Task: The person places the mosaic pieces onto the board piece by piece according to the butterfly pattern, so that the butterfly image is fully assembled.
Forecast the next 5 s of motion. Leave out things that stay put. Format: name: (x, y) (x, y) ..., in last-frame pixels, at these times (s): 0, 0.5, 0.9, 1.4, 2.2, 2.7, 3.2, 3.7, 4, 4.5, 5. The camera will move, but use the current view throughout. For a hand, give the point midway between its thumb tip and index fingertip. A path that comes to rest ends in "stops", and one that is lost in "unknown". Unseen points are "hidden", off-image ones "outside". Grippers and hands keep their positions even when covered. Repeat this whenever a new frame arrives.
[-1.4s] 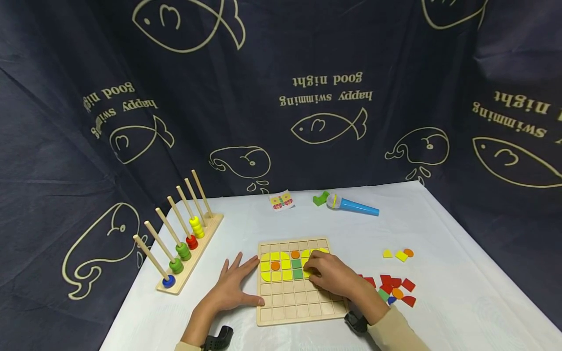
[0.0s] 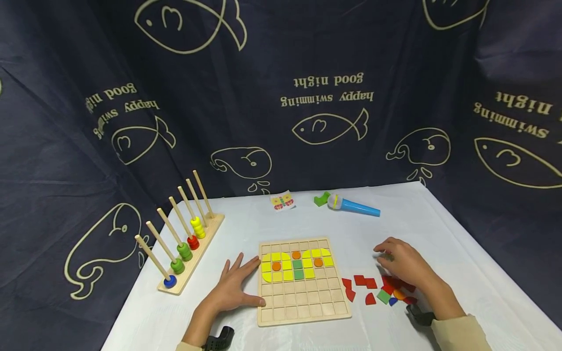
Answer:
yellow square tile: (403, 257) (403, 257) (403, 257) (402, 259) (387, 260) (364, 259) (343, 265) (325, 269) (320, 272) stops
right hand: (376, 259) (406, 259) (417, 265) (404, 266) (388, 265) (363, 265) (342, 269) (326, 272) (321, 273) (336, 266) (374, 257)

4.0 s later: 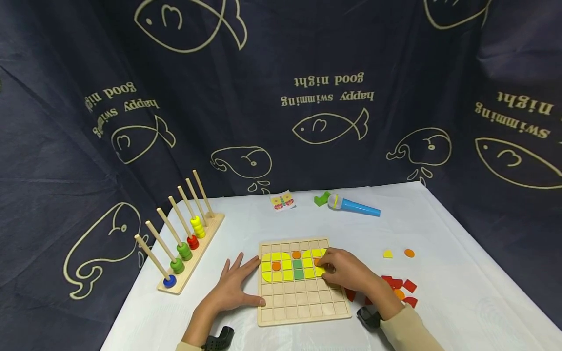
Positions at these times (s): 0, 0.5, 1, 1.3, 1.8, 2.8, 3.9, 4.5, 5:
yellow quarter-circle tile: (387, 254) (387, 254) (389, 256) (390, 256) (387, 263) (359, 263) (333, 266) (329, 271) (329, 270)
right hand: (321, 273) (336, 266) (374, 257) (388, 265) (387, 269) (359, 267) (332, 269) (330, 273) (349, 266)

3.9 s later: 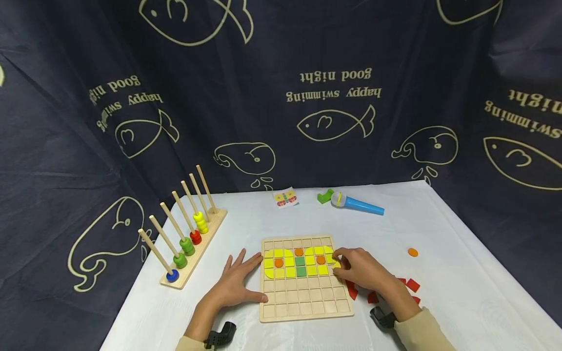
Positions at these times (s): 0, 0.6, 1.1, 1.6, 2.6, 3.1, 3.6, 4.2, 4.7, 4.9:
yellow square tile: (312, 270) (312, 270) (312, 270) (314, 268) (321, 267) stops
yellow square tile: (322, 269) (322, 269) (322, 269) (325, 267) hidden hidden hidden (335, 266) stops
wooden grid mosaic board: (305, 277) (305, 277) (305, 277) (307, 275) (314, 274) stops
red quarter-circle tile: (350, 281) (350, 281) (350, 281) (350, 281) (362, 268) (336, 267) (309, 270) (286, 278) stops
right hand: (335, 268) (333, 271) (352, 265) (361, 275) (364, 272) (340, 270) (313, 273) (290, 279) (284, 282) (286, 283)

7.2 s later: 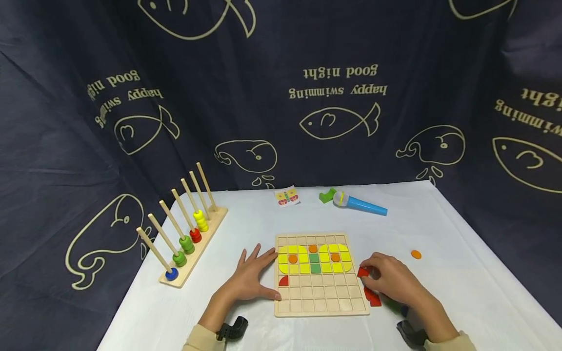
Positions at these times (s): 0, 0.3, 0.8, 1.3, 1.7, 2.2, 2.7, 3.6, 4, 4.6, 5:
red square tile: (364, 273) (343, 276) (314, 277) (300, 280) (294, 281) stops
red square tile: (387, 291) (387, 291) (387, 291) (387, 291) (387, 291) (387, 291) (387, 291) (387, 291) (385, 291) (386, 292) (375, 284)
right hand: (363, 277) (343, 280) (314, 281) (299, 283) (293, 284) (313, 284) (344, 285) (388, 293) (381, 294) (385, 296) (374, 289)

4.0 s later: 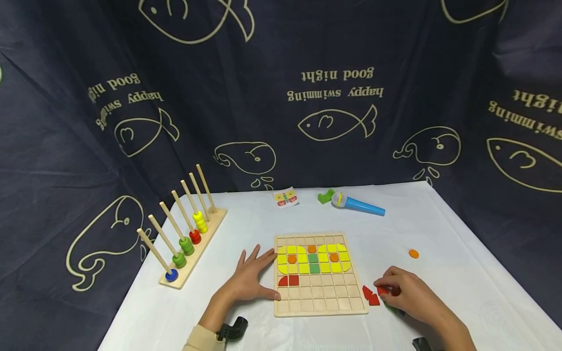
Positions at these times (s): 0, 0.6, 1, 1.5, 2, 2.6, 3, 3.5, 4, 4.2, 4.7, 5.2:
red square tile: (383, 290) (384, 290) (373, 282) (350, 280) (331, 279) (314, 281) (304, 280) stops
right hand: (379, 293) (383, 295) (372, 288) (350, 284) (330, 282) (313, 283) (304, 283) (311, 285) (352, 293) (369, 296) (390, 312) (384, 301)

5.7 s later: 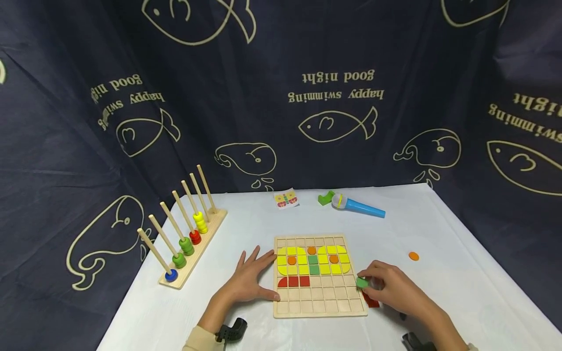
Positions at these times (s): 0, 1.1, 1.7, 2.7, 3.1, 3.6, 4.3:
green square tile: (363, 283) (325, 280) (315, 281) stops
right hand: (362, 287) (325, 283) (314, 284) (377, 283) (384, 286) (382, 290) (394, 289)

